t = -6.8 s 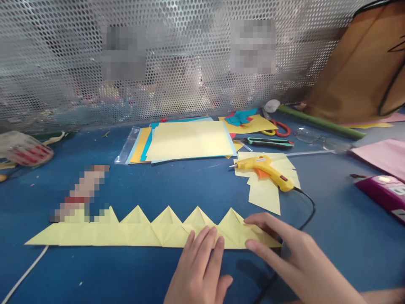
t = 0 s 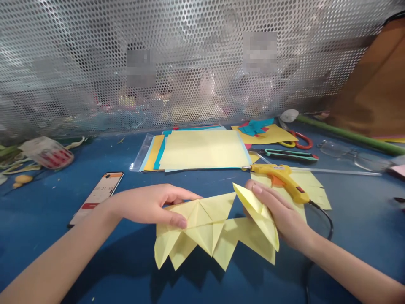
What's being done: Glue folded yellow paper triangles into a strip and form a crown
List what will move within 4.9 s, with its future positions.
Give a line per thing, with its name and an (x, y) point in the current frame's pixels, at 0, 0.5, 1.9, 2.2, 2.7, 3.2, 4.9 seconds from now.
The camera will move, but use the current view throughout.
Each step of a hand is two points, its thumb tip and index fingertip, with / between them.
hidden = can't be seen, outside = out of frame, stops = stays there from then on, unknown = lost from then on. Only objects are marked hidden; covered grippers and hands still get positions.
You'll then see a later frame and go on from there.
yellow folded paper crown strip: (216, 230) (218, 228) (221, 254) (223, 269) (226, 275) (225, 212) (284, 242)
left hand: (197, 230)/(212, 210) (192, 221)/(197, 213) (215, 268)/(235, 229) (233, 262)/(209, 279) (244, 289)/(202, 277) (220, 199)/(219, 214) (97, 207)/(97, 170)
right hand: (250, 184)/(254, 200) (247, 194)/(245, 189) (249, 196)/(223, 179) (265, 210)/(223, 185) (252, 213)/(223, 190) (275, 196)/(263, 187) (275, 278)/(246, 262)

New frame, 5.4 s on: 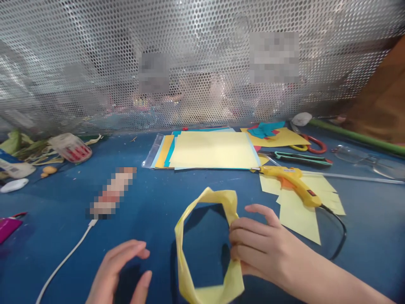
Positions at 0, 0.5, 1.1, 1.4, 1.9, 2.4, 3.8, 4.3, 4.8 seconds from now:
yellow folded paper crown strip: (209, 247) (211, 223) (215, 225) (212, 206) (209, 205) (210, 205) (211, 205) stops
yellow hot glue gun: (290, 179) (290, 179) (294, 169) (295, 154) (298, 169) (257, 203) (219, 215) (224, 213) (227, 216)
right hand: (229, 263)/(236, 260) (276, 178)/(292, 187) (288, 178)/(288, 170) (289, 169)/(291, 167) (289, 172)/(300, 177) (257, 200)/(272, 196) (255, 209)/(250, 212) (261, 207)/(256, 209) (260, 207)/(255, 208)

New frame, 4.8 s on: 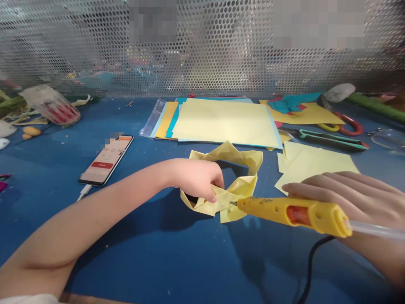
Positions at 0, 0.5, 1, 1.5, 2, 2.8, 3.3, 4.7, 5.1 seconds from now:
yellow hot glue gun: (296, 214) (295, 204) (286, 202) (278, 198) (277, 198) (285, 194) (293, 193) (300, 196) (299, 198)
left hand: (215, 200)/(213, 203) (214, 201)/(214, 202) (214, 204)/(214, 203) (216, 203)/(216, 200) (217, 203)/(216, 201) (212, 205)/(211, 207) (211, 202)/(204, 196) (209, 203)/(212, 202) (209, 203)/(213, 202)
right hand: (295, 192)/(286, 192) (299, 182)/(284, 186) (295, 184)/(279, 186) (282, 190)/(271, 180) (277, 191)/(266, 177) (289, 187)/(276, 170) (295, 180)/(281, 168) (300, 174)/(281, 171) (303, 173)/(278, 167)

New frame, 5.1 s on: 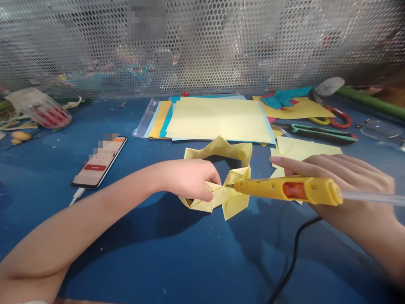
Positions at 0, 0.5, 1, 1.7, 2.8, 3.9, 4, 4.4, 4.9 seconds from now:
yellow hot glue gun: (290, 190) (291, 191) (287, 190) (287, 192) (303, 181) (328, 152) (329, 153) (345, 157) (345, 157)
left hand: (202, 200)/(206, 198) (203, 201)/(211, 201) (202, 200)/(212, 199) (203, 201)/(212, 197) (201, 199)/(213, 197) (200, 201)/(215, 198) (200, 202)/(214, 197) (202, 201)/(215, 198) (205, 202)/(208, 203)
right hand: (293, 165)/(268, 161) (291, 165)/(271, 162) (290, 165)/(270, 164) (287, 168)/(270, 165) (285, 171)/(281, 161) (306, 158)/(336, 160) unknown

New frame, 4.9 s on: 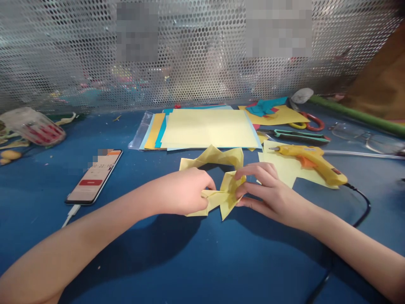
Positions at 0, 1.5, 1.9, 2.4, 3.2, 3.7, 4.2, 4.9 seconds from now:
yellow folded paper crown strip: (211, 182) (221, 177) (223, 176) (223, 175) (223, 176) (232, 165) (230, 181) (230, 177)
left hand: (200, 207)/(203, 207) (212, 204)/(206, 213) (209, 203)/(206, 212) (203, 199)/(202, 210) (203, 200)/(212, 209) (209, 180)/(215, 189) (224, 206)/(219, 194) (220, 210)/(210, 187)
right hand: (237, 201)/(237, 197) (233, 199)/(236, 200) (234, 200)/(238, 200) (233, 201)/(230, 173) (239, 198)/(240, 206) (253, 186)/(234, 188) (245, 197)/(222, 178) (246, 198)/(222, 183)

